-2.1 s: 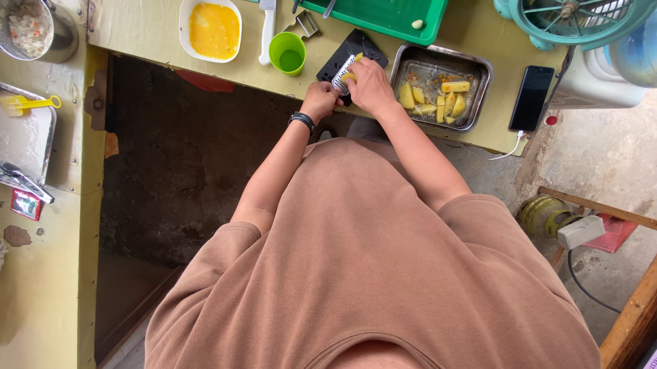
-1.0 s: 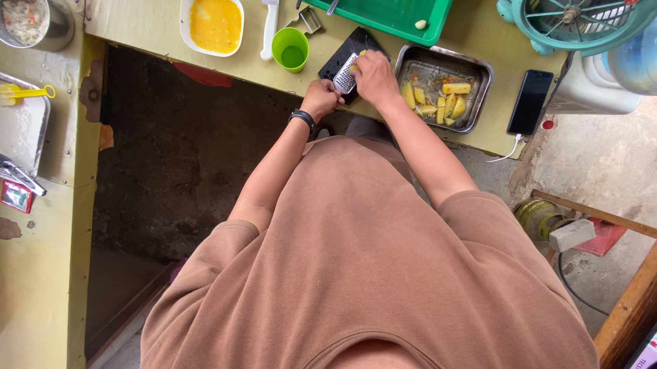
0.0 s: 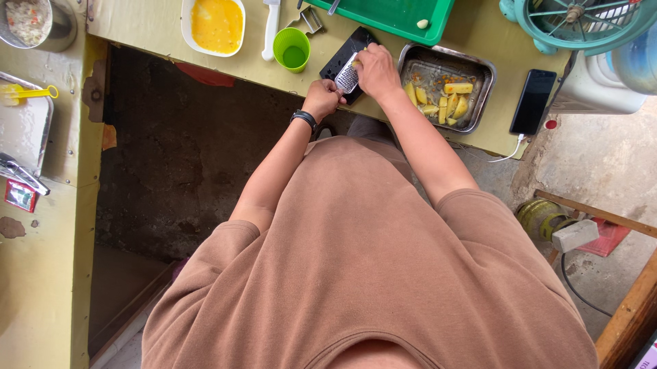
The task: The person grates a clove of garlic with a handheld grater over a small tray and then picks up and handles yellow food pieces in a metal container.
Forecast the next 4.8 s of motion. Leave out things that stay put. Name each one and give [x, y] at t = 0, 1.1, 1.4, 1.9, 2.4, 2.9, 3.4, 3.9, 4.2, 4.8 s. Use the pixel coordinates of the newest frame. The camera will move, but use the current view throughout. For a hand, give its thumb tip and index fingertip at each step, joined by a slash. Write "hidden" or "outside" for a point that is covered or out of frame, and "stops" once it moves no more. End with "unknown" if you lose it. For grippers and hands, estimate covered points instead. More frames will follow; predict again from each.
right hand: [358, 65]/[358, 61] [354, 75]/[354, 77] [359, 65]/[359, 65] [358, 65]/[358, 66] [354, 77]/[351, 79] [358, 73]/[355, 76] [356, 74]/[354, 75] [353, 77]/[349, 77] [356, 67]/[353, 67] [357, 68]/[359, 53]

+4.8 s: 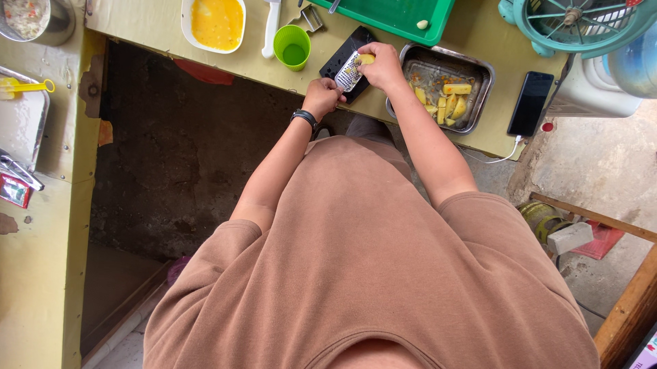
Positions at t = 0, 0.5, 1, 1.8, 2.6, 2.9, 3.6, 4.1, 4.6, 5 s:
yellow food wedge: [364, 59] [355, 71] [353, 70] [351, 69] [355, 63] [348, 75] [348, 75] [357, 63] hidden hidden
right hand: [357, 69]/[359, 54] [353, 75]/[353, 66] [353, 80]/[348, 77] [357, 68]/[356, 63] [359, 62]/[357, 60] [356, 71]/[352, 73] [355, 73]/[352, 73] [358, 67]/[354, 58] [352, 76]/[352, 74] [358, 69]/[354, 68]

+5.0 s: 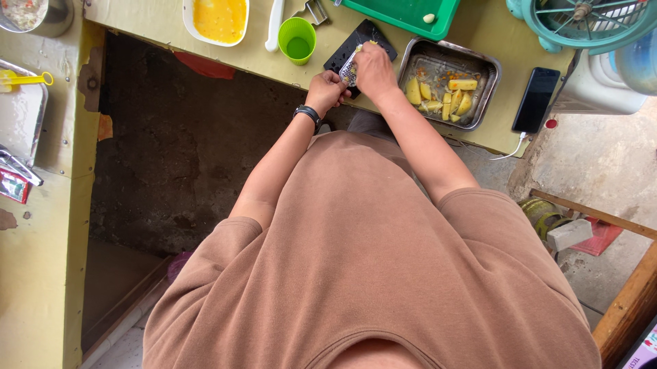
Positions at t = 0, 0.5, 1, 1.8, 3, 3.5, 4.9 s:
yellow food wedge: hidden hidden [347, 78] [357, 64] [351, 72] [352, 70] [358, 66]

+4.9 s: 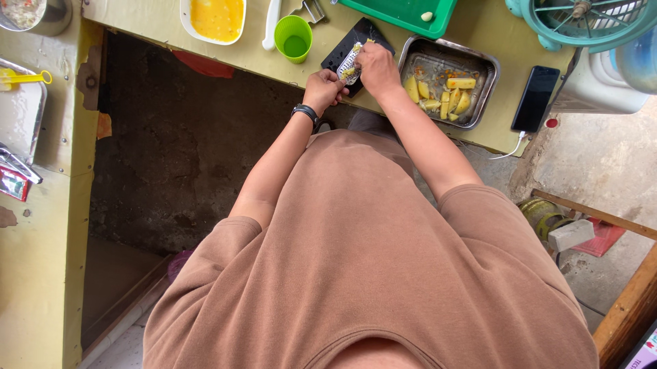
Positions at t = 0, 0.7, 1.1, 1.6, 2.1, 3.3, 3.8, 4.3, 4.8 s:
right hand: [363, 63]/[357, 65] [366, 57]/[357, 60] [368, 62]/[359, 64] [368, 59]/[361, 62] [369, 60]/[362, 51] [367, 65]/[358, 63] [368, 65]/[357, 51] [367, 63]/[357, 59] [367, 60]/[361, 50]

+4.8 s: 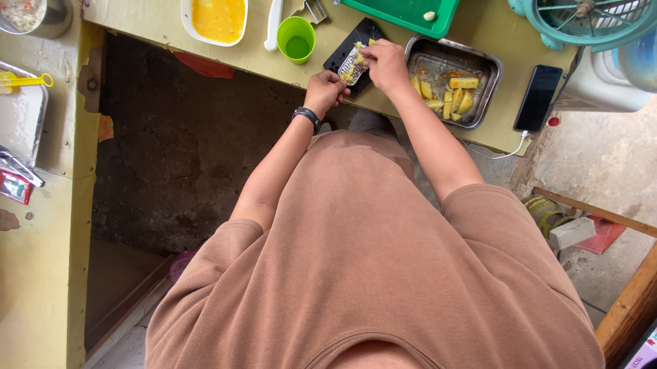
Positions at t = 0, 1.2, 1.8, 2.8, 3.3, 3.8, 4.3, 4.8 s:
small metal hand grater: [353, 65] [352, 61] [348, 69] [336, 61] [348, 64] stops
left hand: [345, 81]/[343, 83] [335, 78]/[331, 75] [328, 77]/[329, 73] [328, 69]/[322, 66] [338, 78]/[339, 83] [341, 80]/[342, 89] [343, 79]/[340, 86] [342, 78]/[337, 85]
right hand: [367, 59]/[361, 50] [372, 80]/[354, 50] [365, 94]/[336, 64] [383, 61]/[379, 43] [368, 66]/[359, 51] [365, 63]/[356, 61] [364, 59]/[353, 57] [351, 64]/[349, 58]

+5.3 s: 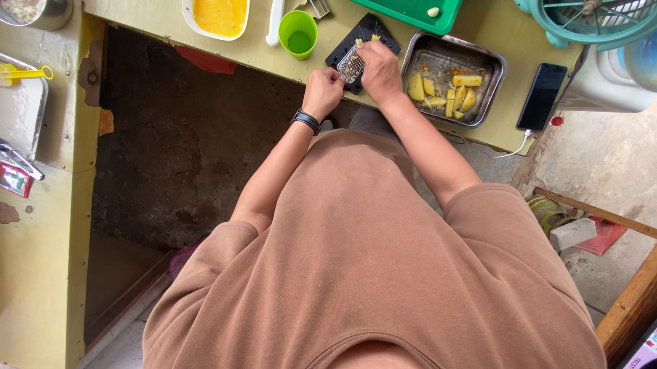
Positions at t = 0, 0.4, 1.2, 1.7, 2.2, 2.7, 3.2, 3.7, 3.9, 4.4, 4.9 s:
small metal hand grater: [351, 65] [348, 65] [347, 65] [346, 62] [341, 65] [345, 61] [349, 53] [341, 55] [340, 54] [339, 52] [344, 55]
left hand: [342, 78]/[338, 83] [343, 77]/[335, 83] [340, 79]/[340, 88] [335, 77]/[339, 84] [332, 76]/[336, 83] [332, 76]/[329, 83] [338, 73]/[337, 81] [328, 71]/[330, 83] [324, 66]/[331, 82] [323, 71]/[332, 83] [330, 75]/[337, 85]
right hand: [367, 55]/[358, 50] [364, 55]/[356, 52] [362, 57]/[351, 58] [372, 77]/[352, 55] [375, 81]/[342, 53] [382, 74]/[368, 45] [363, 89]/[333, 58] [385, 48]/[383, 28] [377, 48]/[369, 37] [377, 48]/[380, 40] [370, 43]/[376, 42]

